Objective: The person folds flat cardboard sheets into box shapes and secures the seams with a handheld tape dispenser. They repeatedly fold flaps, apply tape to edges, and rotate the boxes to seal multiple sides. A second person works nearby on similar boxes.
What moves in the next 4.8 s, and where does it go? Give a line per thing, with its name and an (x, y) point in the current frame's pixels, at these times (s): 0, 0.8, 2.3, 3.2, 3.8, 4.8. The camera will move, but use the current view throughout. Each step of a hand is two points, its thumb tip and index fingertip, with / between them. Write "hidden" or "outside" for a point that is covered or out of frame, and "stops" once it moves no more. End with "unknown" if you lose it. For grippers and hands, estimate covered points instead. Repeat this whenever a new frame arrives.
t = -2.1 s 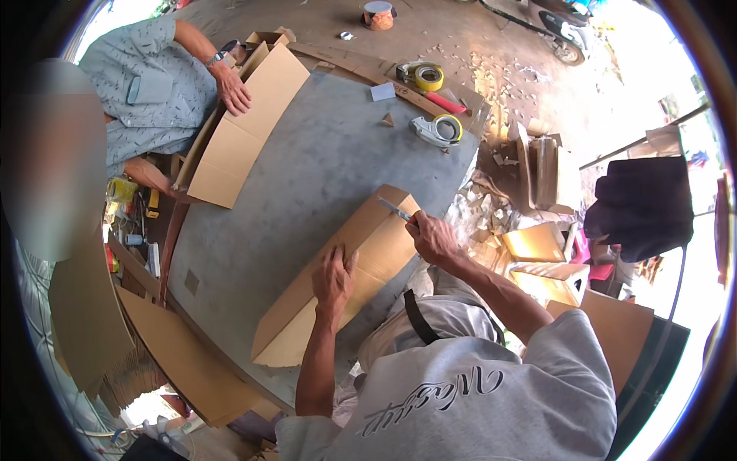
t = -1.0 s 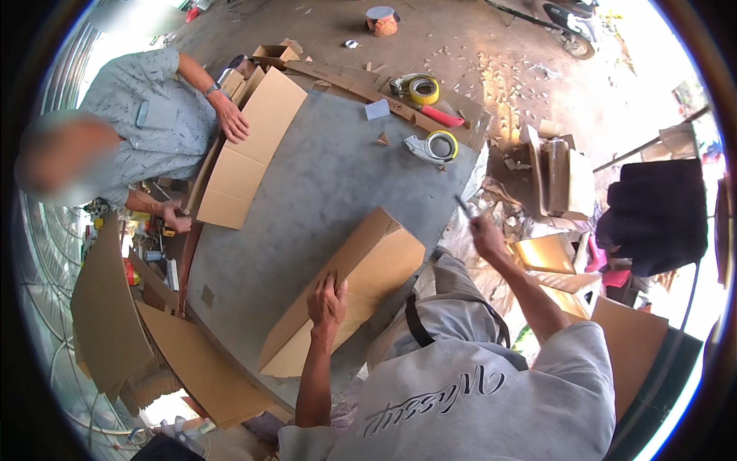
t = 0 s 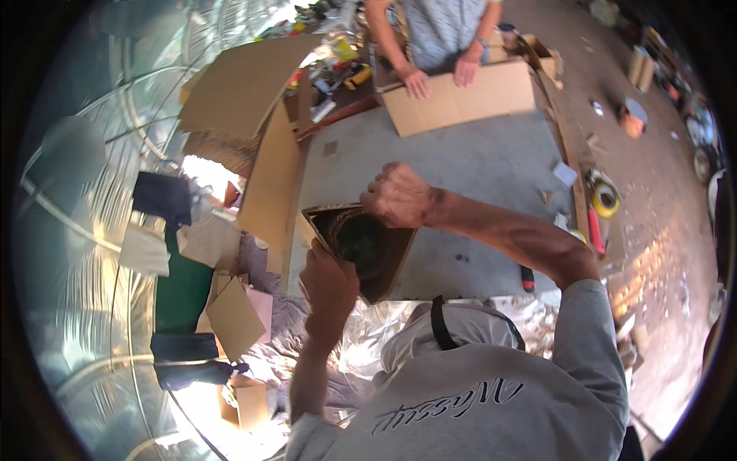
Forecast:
triangular cardboard box: (363, 248) (409, 175) (419, 204) (428, 205) (402, 182) (431, 211)
white tape dispenser with yellow roll: (562, 224) (562, 224) (562, 224) (562, 224) (562, 224) (564, 244)
left hand: (345, 259)/(316, 238) (331, 143)/(333, 133) (392, 107)/(400, 113) (377, 126)/(382, 94) (345, 131)/(349, 126) (379, 98)/(364, 117)
right hand: (382, 210)/(381, 201) (400, 80)/(400, 91) (419, 105)/(415, 130) (427, 185)/(470, 169) (372, 209)/(420, 150) (553, 252)/(560, 247)

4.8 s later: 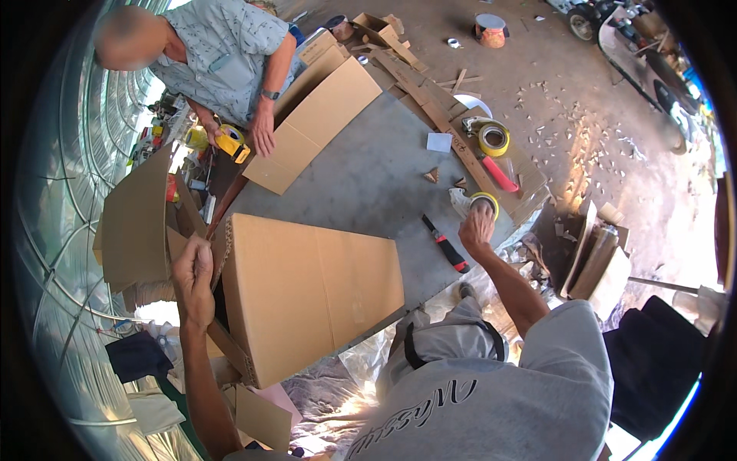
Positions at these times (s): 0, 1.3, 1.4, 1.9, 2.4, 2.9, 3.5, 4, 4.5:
triangular cardboard box: (309, 294) (283, 288) (283, 288) (283, 288) (283, 288) (283, 288) (288, 276) (292, 267) (247, 346)
white tape dispenser with yellow roll: (476, 205) (274, 212) (258, 231) (311, 212) (314, 216) (341, 214) (321, 218) (309, 238) (267, 271)
left hand: (203, 244)/(207, 262) (186, 256)/(187, 253) (187, 246)/(187, 243) (157, 213)/(177, 216) (207, 199)/(220, 212) (208, 210)/(219, 218) (263, 233)/(262, 246) (251, 225)/(276, 217) (273, 328)/(201, 273)
right hand: (469, 219)/(473, 210) (284, 274)/(272, 240) (255, 294)/(248, 242) (224, 258)/(279, 256) (229, 234)/(283, 239) (242, 233)/(295, 239) (231, 231)/(275, 234) (236, 239)/(279, 239) (226, 259)/(256, 245)

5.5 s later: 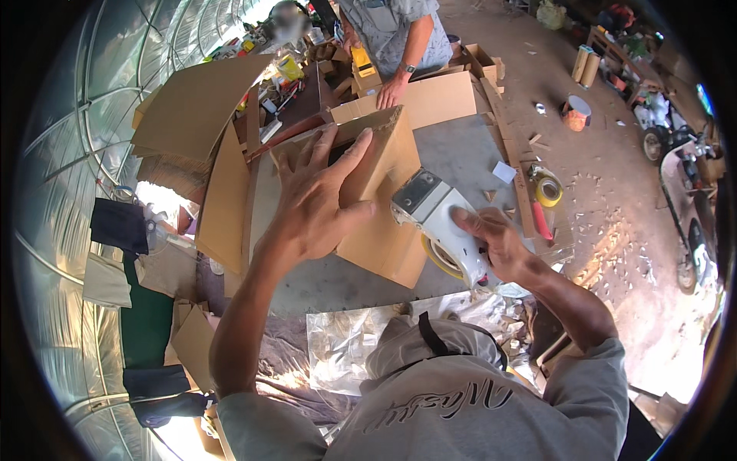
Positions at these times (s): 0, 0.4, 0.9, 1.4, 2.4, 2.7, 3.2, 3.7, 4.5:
triangular cardboard box: (368, 202) (368, 193) (362, 198) (363, 204) (342, 223) (295, 206) stops
white tape dispenser with yellow roll: (443, 228) (411, 218) (411, 225) (438, 229) (485, 188) (461, 164) (360, 146) (316, 126) (362, 142)
left hand: (365, 204)/(359, 131) (367, 190)/(350, 124) (379, 169)/(354, 105) (388, 190)/(384, 99) (361, 220)/(392, 177) (327, 263)/(329, 254) (282, 121)/(296, 87) (284, 96)/(295, 95) (279, 123)/(280, 136)
right hand: (456, 212)/(448, 245) (426, 210)/(412, 226) (429, 211)/(414, 237) (429, 210)/(430, 230) (495, 169)/(484, 185) (476, 150)/(464, 165) (358, 164)/(391, 135) (299, 135)/(352, 123) (347, 112)/(382, 149)

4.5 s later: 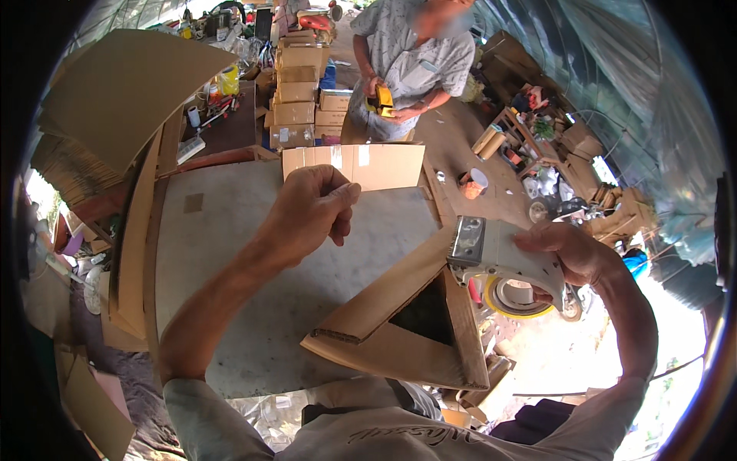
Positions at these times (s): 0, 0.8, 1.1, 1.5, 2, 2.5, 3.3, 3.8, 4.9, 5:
triangular cardboard box: (409, 323) (400, 318) (416, 322) (454, 339) (442, 335) (428, 325) (362, 321) (372, 317) (384, 331) (384, 331)
white tape dispenser with yellow roll: (507, 263) (494, 271) (490, 272) (483, 275) (502, 312) (442, 329) (447, 323) (453, 281) (496, 291) (493, 292)
left hand: (359, 187)/(348, 205) (373, 272)/(353, 272) (381, 252)/(379, 248) (467, 327)/(393, 251) (432, 321)/(423, 240) (425, 324)/(436, 244) (388, 304)/(407, 235) (424, 281)/(441, 230) (471, 254)/(471, 259) (455, 242)/(453, 247)
right hand: (519, 238)/(510, 268) (496, 248)/(490, 270) (494, 244)/(479, 264) (494, 248)/(460, 255) (514, 291)/(490, 311) (453, 311)/(432, 332) (441, 326)/(435, 314) (460, 266)/(448, 276) (517, 310)/(509, 290) (517, 308)/(506, 293)

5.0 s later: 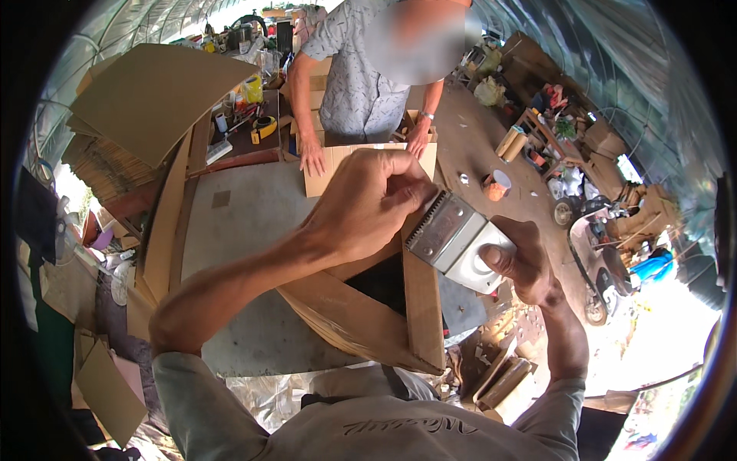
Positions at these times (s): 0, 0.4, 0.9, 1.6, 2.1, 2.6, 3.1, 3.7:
triangular cardboard box: (378, 300) (378, 300) (378, 300) (364, 294) (374, 305) (433, 320) (442, 318) (436, 319)
white tape dispenser with yellow roll: (461, 242) (492, 256) (475, 256) (475, 261) (464, 263) (457, 264) (438, 270) (446, 272)
left hand: (418, 193)/(418, 199) (347, 170)/(344, 179) (336, 204)/(330, 215) (341, 254)/(323, 256) (354, 254)/(346, 227) (386, 300)/(367, 230) (390, 302)/(363, 235) (384, 302)/(356, 234)
right hand: (480, 253)/(481, 249) (511, 234)/(492, 262) (483, 233)/(479, 266) (473, 231)/(469, 262) (463, 230)/(442, 244) (475, 221)/(434, 227) (471, 207)/(424, 213) (473, 227)/(428, 233)

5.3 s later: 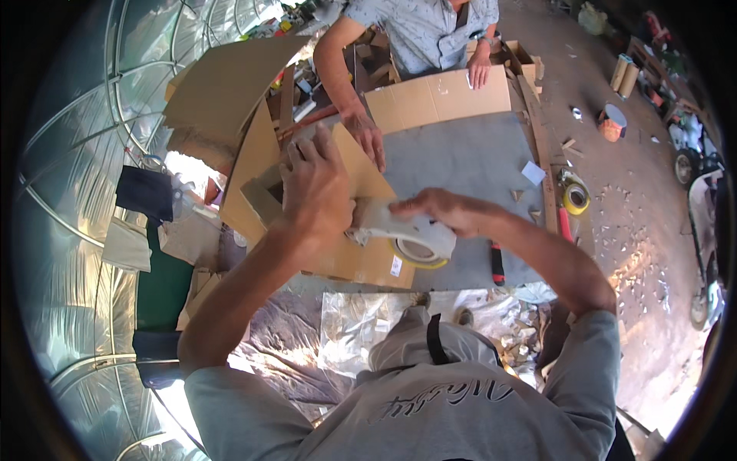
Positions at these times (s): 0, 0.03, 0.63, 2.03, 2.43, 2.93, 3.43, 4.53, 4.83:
triangular cardboard box: (336, 219) (336, 219) (341, 209) (322, 205) (326, 199) (350, 189) (409, 201) (378, 255) (378, 255)
white tape dispenser with yellow roll: (403, 230) (402, 231) (431, 232) (465, 293) (467, 293) (478, 300) (485, 299) (455, 314) (429, 319)
left hand: (345, 198)/(317, 131) (345, 200)/(318, 131) (338, 203)/(329, 117) (305, 146)/(303, 111) (322, 132)/(321, 101) (369, 101)/(367, 92) (471, 154)/(487, 142) (440, 276)/(450, 283) (424, 287)/(432, 293)
right hand: (388, 210)/(392, 229) (387, 209)/(392, 227) (410, 225)/(431, 221) (478, 284)/(466, 295) (476, 281)/(467, 294) (494, 291)/(480, 296) (498, 292)/(484, 300) (458, 317)/(459, 329) (431, 321)/(442, 333)

